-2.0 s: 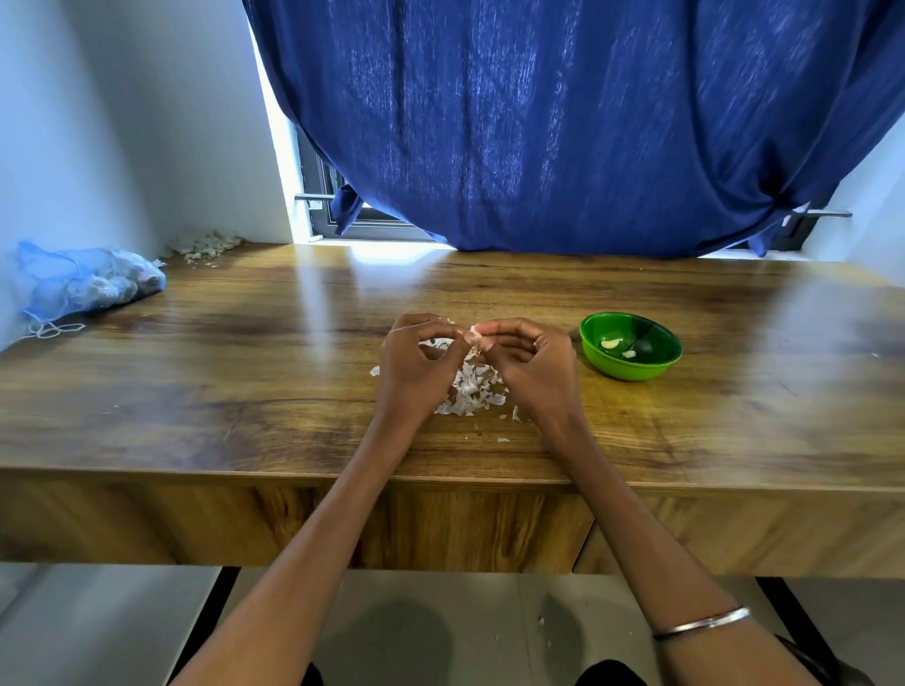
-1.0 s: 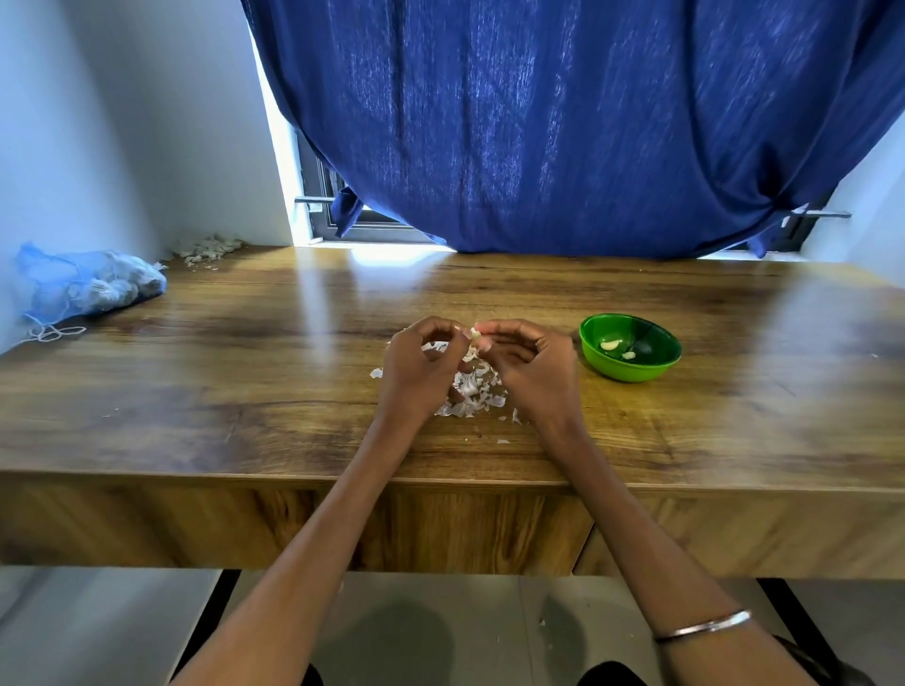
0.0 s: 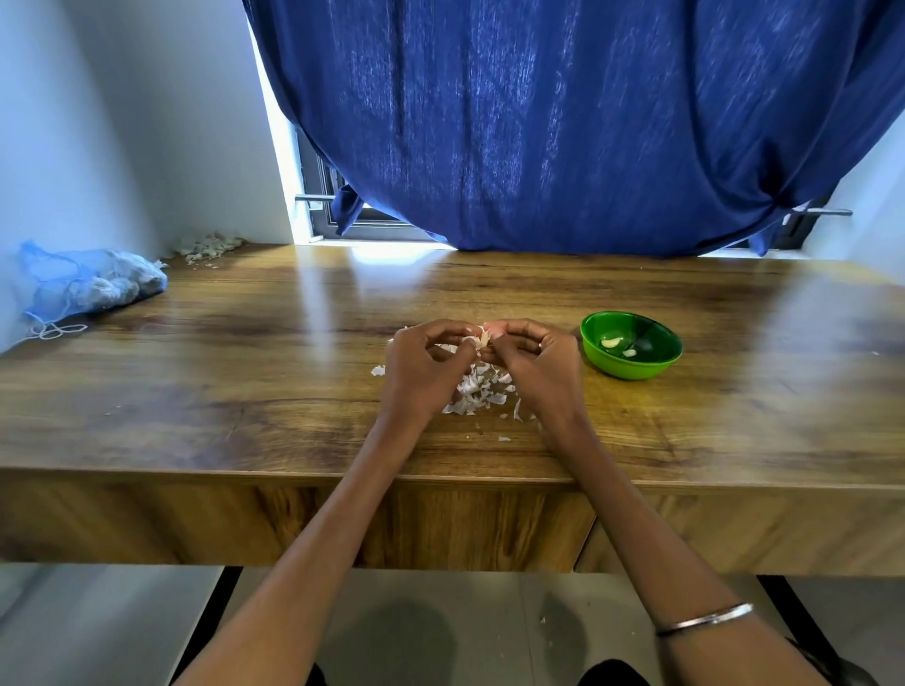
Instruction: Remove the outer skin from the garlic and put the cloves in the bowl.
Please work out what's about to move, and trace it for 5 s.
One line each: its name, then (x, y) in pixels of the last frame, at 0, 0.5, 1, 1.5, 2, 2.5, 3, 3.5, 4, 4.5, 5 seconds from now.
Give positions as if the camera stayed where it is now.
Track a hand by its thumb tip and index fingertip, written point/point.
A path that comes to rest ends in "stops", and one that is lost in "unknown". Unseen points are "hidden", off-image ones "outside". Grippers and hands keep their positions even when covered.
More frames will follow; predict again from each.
small garlic clove: (484, 338) (490, 330) (553, 315) (626, 328) hidden hidden hidden hidden hidden hidden hidden
small garlic clove: hidden hidden hidden hidden hidden hidden (501, 334) (480, 334) (478, 338) (472, 337) (476, 349)
left hand: (469, 343)/(478, 330) (455, 331)/(463, 322) (467, 349)/(475, 336) (431, 312)/(456, 322) (419, 340)/(439, 323) (427, 353)/(454, 345) (438, 330)/(459, 318) (471, 338)/(471, 317) (472, 338)/(473, 319) (472, 334)/(467, 324) (474, 345)/(469, 339)
right hand: (493, 332)/(490, 325) (501, 336)/(498, 318) (563, 327)/(569, 303) (635, 325)/(632, 307) (554, 333)/(535, 319) (506, 374)/(496, 370) (502, 330)/(499, 330) (488, 328)/(483, 332) (483, 344)/(482, 340) (471, 345)/(468, 330) (476, 356)/(468, 346)

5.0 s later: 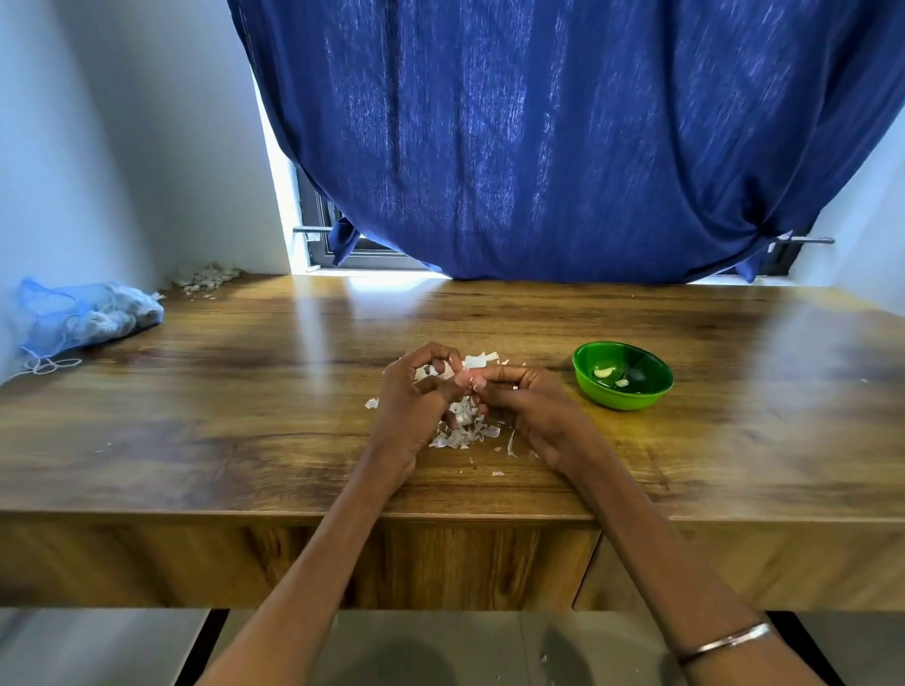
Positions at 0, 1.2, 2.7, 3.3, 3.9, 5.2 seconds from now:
small garlic clove: (470, 382) (462, 365) (475, 359) (470, 358) stops
left hand: (467, 378)/(462, 372) (463, 365)/(462, 354) (469, 356)/(455, 348) (462, 362)/(460, 348) (455, 354)/(457, 350) (459, 361)/(461, 356)
right hand: (469, 389)/(462, 379) (461, 374)/(459, 367) (480, 359)/(486, 350) (474, 365)/(478, 356) (471, 364)/(475, 353) (470, 365)/(476, 361)

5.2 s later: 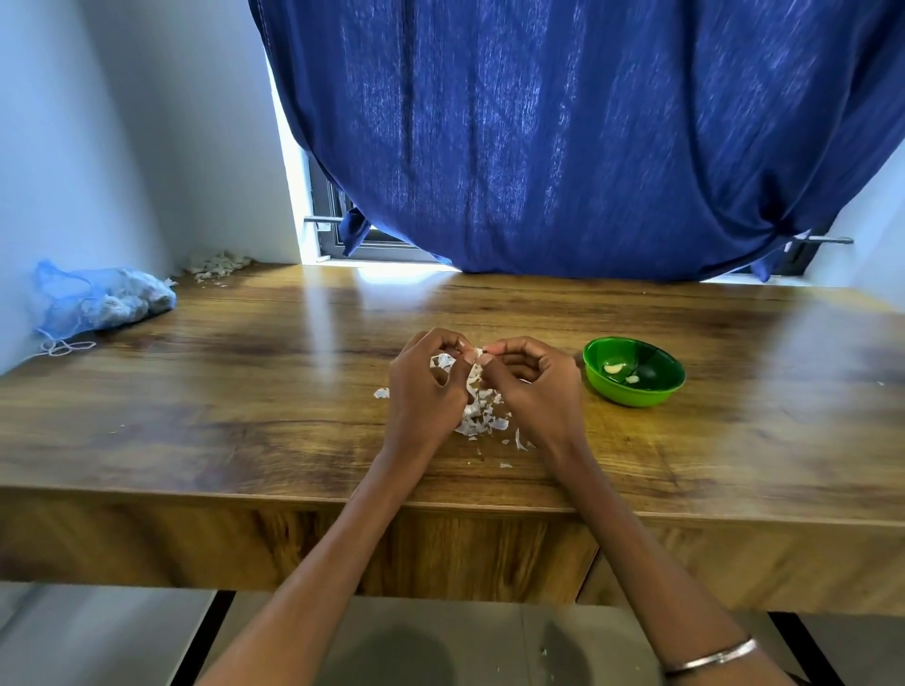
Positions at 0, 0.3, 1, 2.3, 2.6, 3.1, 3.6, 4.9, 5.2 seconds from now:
small garlic clove: (478, 354) (493, 358) (503, 379) (483, 365) (473, 369) (477, 376) (498, 361) (487, 377) (487, 381)
left hand: (469, 353)/(471, 348) (471, 363)/(475, 357) (499, 379)/(492, 368) (473, 369)/(472, 351) (476, 369)/(467, 354) (477, 385)/(475, 366) (461, 363)/(464, 345) (477, 372)/(488, 359) (469, 380)/(489, 373)
right hand: (480, 357)/(486, 353) (499, 361)/(498, 354) (509, 374)/(515, 364) (495, 368)/(490, 358) (476, 376)/(476, 365) (476, 387)/(479, 375) (505, 362)/(495, 343) (486, 388)/(496, 376) (484, 394)/(500, 379)

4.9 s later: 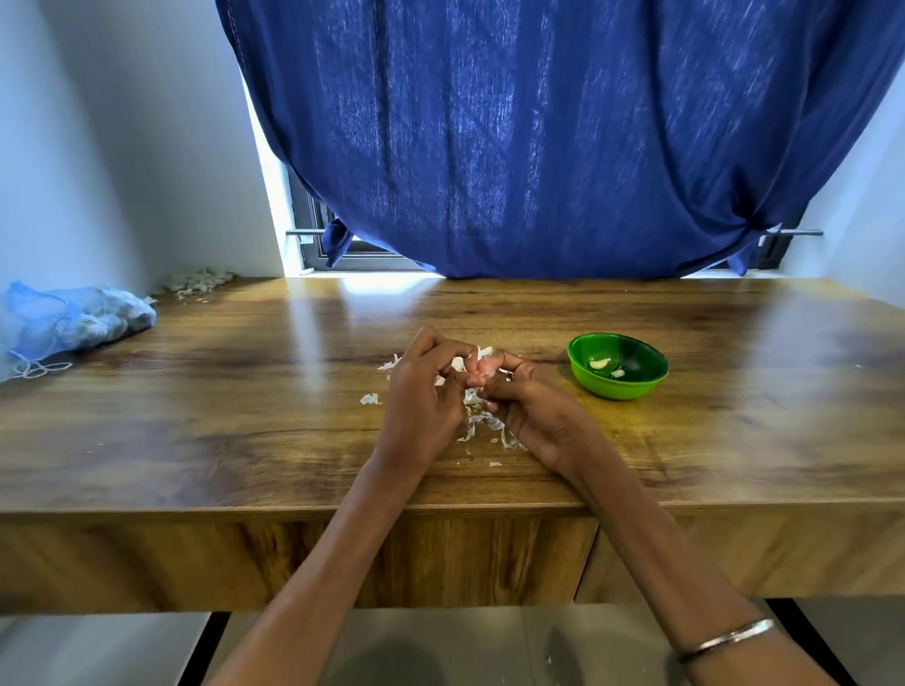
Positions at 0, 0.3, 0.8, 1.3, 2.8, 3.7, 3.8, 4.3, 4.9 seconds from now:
left hand: (462, 373)/(472, 359) (454, 381)/(474, 373) (454, 375)/(471, 379) (449, 363)/(460, 354) (464, 358)/(465, 335) (454, 366)/(464, 361) (454, 369)/(464, 363) (447, 392)/(461, 380) (475, 371)/(459, 376)
right hand: (472, 388)/(481, 375) (470, 393)/(485, 377) (478, 388)/(492, 370) (475, 374)/(473, 360) (480, 360)/(473, 363) (468, 366)/(476, 363) (469, 366)/(475, 365) (474, 381)/(474, 384) (479, 368)/(482, 370)

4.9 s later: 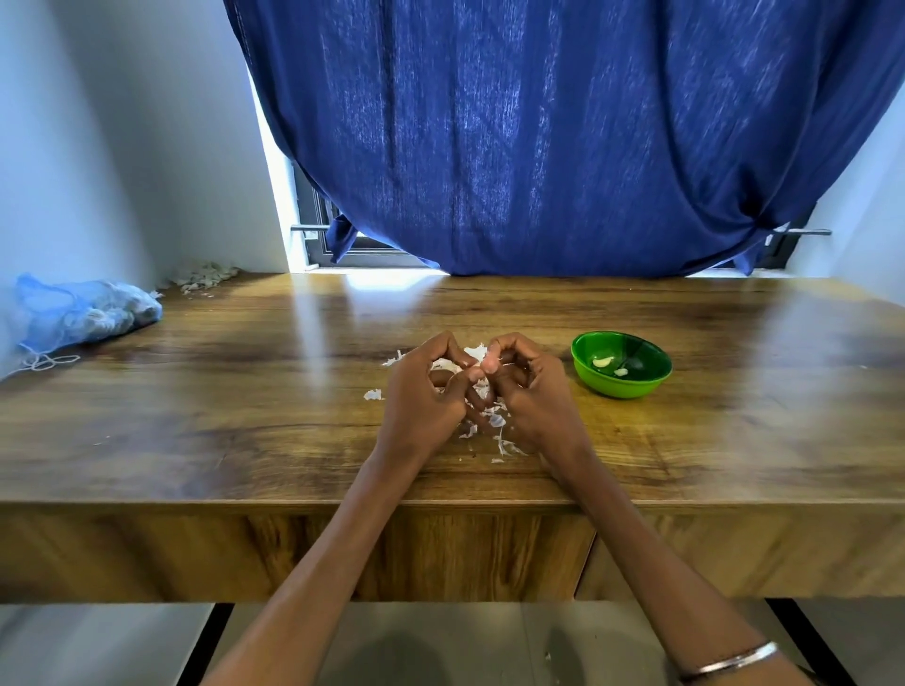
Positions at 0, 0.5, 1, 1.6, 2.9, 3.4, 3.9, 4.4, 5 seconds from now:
small garlic clove: (481, 369) (481, 366) (479, 362) (456, 347) (469, 366) stops
left hand: (478, 368)/(463, 373) (476, 368)/(468, 349) (469, 368)/(475, 352) (450, 353)/(458, 338) (457, 359)/(465, 357) (452, 355)/(455, 341) (463, 362)/(463, 355) (463, 360)/(463, 359) (458, 361)/(472, 356)
right hand: (483, 365)/(486, 367) (485, 361)/(484, 363) (485, 367)/(482, 365) (481, 367)/(472, 357) (469, 372)/(467, 346) (475, 369)/(474, 361) (475, 371)/(468, 362) (475, 371)/(469, 357) (470, 375)/(468, 372)

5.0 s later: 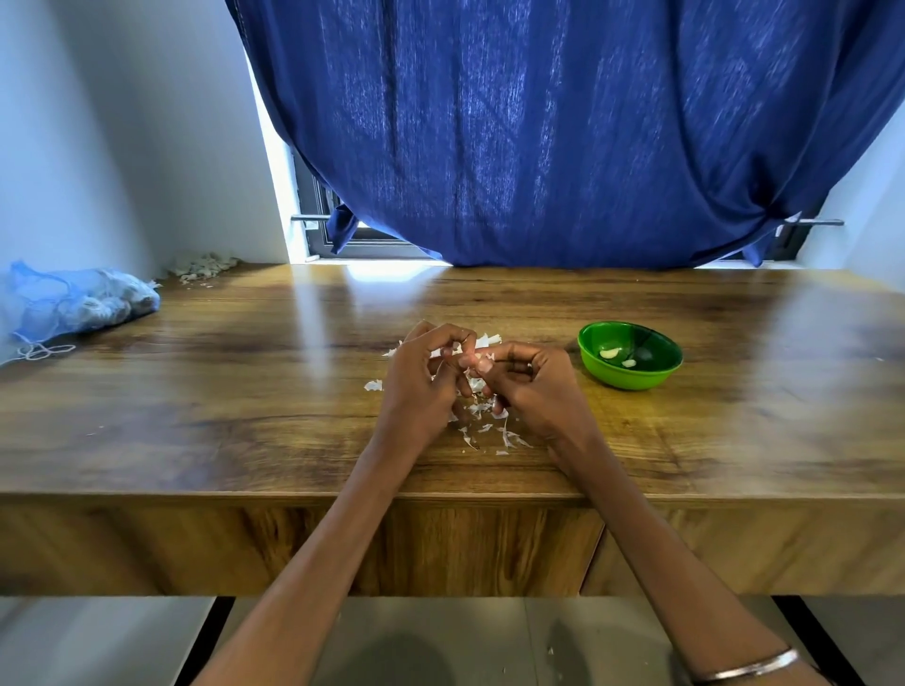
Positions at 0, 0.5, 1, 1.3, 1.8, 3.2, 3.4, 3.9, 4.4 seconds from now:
left hand: (461, 351)/(475, 345) (455, 349)/(474, 340) (477, 351)/(470, 349) (465, 357)/(473, 357) (467, 362)/(479, 357) (452, 340)/(464, 341) (477, 355)/(477, 342) (486, 356)/(484, 342) (472, 357)/(477, 332)
right hand: (474, 365)/(472, 362) (476, 355)/(472, 345) (474, 359)/(480, 348) (472, 370)/(484, 365) (473, 376)/(484, 373) (490, 364)/(484, 346) (492, 356)/(486, 343) (491, 365)/(484, 353) (481, 372)/(476, 345)

